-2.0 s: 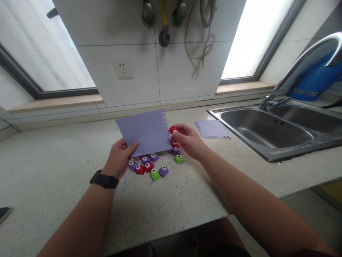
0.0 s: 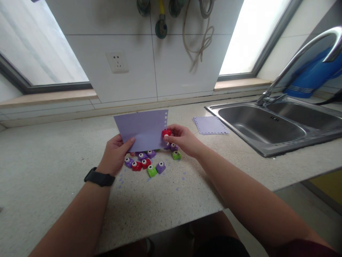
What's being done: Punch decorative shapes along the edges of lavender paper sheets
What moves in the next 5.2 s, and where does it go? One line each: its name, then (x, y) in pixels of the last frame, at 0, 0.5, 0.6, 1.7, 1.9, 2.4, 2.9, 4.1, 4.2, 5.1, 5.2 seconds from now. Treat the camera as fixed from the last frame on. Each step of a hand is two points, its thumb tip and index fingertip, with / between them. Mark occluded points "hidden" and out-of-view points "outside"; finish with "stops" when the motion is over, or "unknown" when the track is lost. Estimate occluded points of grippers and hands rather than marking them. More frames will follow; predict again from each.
right hand: (163, 139)/(164, 132) (164, 139)/(164, 132) (163, 139)/(164, 133) (164, 140)/(164, 134) (164, 141)/(164, 133) (163, 141)/(164, 135) (163, 142)/(165, 134) (164, 143)/(167, 136) stops

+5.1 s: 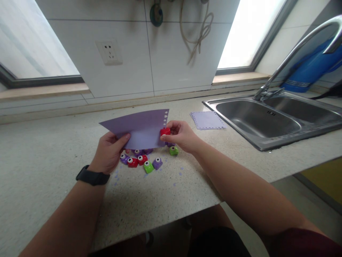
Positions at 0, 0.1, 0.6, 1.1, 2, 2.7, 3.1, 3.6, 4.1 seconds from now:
lavender paper sheet: (138, 129) (138, 129) (139, 132) (141, 134) (137, 125) (130, 119) (125, 117) (124, 115) (116, 113)
red craft punch: (165, 133) (165, 133) (167, 136) (167, 137) (169, 126) (164, 128) (162, 139) (160, 146) (158, 151)
left hand: (132, 136)/(129, 131) (132, 136)/(130, 132) (132, 139)/(130, 133) (132, 139)/(131, 134) (130, 134)/(128, 131) (124, 130)/(122, 128) (123, 129)/(122, 125) (121, 129)/(118, 124) (120, 128)/(113, 120)
right hand: (160, 140)/(165, 132) (160, 140)/(166, 132) (160, 146)/(170, 134) (160, 145)/(171, 135) (165, 128)/(168, 127) (163, 129)/(162, 127) (161, 141)/(160, 140) (158, 143)/(162, 149) (158, 152)/(158, 151)

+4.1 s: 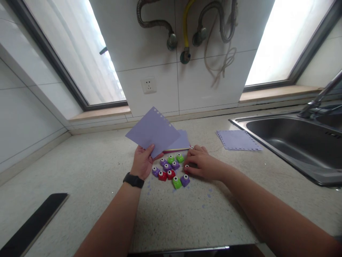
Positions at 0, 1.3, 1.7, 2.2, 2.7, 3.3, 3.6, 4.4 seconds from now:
red craft punch: (186, 169) (193, 166) stops
purple craft punch: (185, 180) (185, 180) (185, 180) (185, 180) (185, 180) (185, 181) (186, 178) (195, 145)
right hand: (186, 170)/(185, 169) (185, 165)/(186, 168) (185, 167)/(186, 169) (187, 163)/(187, 166) (188, 186)/(181, 175) (188, 177)/(183, 171) (188, 184)/(185, 178) (191, 152)/(192, 141)

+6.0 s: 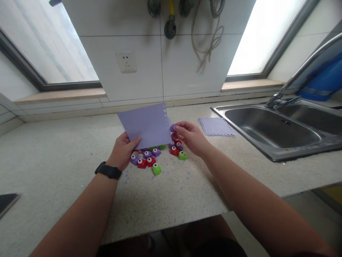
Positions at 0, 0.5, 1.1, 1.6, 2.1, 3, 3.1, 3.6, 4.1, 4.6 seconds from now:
purple craft punch: (174, 128) (174, 128) (173, 131) (172, 135) stops
right hand: (175, 127)/(175, 127) (174, 127)/(176, 128) (172, 133)/(173, 129) (169, 137)/(168, 134) (169, 141)/(170, 134) (169, 140)/(170, 133) (169, 138)/(170, 133) (171, 132)/(172, 132) stops

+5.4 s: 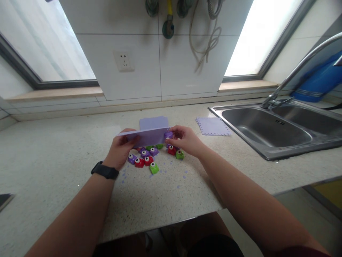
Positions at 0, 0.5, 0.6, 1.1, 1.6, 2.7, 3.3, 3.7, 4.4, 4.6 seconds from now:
lavender paper sheet: (146, 136) (145, 128) (145, 128) (145, 128) (145, 128) (147, 134) stops

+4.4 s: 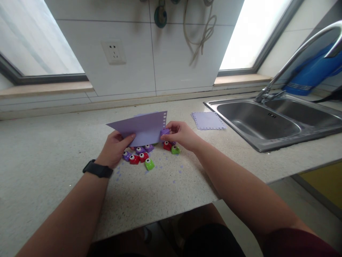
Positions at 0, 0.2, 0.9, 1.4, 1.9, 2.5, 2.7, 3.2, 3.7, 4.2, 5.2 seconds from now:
lavender paper sheet: (140, 129) (140, 131) (141, 130) (141, 131) (141, 130) (141, 130) (142, 128) (140, 123) (139, 122) (138, 122) (132, 120)
purple craft punch: (165, 133) (165, 134) (165, 134) (166, 136) (166, 136) (166, 136) (166, 134) (166, 131) (168, 127) (167, 128) (164, 142)
left hand: (137, 136)/(135, 133) (137, 136)/(135, 134) (136, 136)/(135, 133) (136, 136)/(135, 133) (137, 137)/(136, 131) (136, 137)/(135, 133) (136, 136)/(135, 130) (135, 134)/(134, 128) (134, 133)/(133, 127) (132, 132)/(131, 127) (127, 131)/(126, 126)
right hand: (161, 139)/(165, 132) (160, 140)/(165, 133) (161, 140)/(166, 134) (161, 142)/(167, 134) (161, 143)/(168, 135) (161, 142)/(169, 135) (162, 139)/(166, 133) (163, 131)/(164, 132) (167, 124)/(167, 127) (165, 125)/(166, 128) (160, 144)/(162, 145)

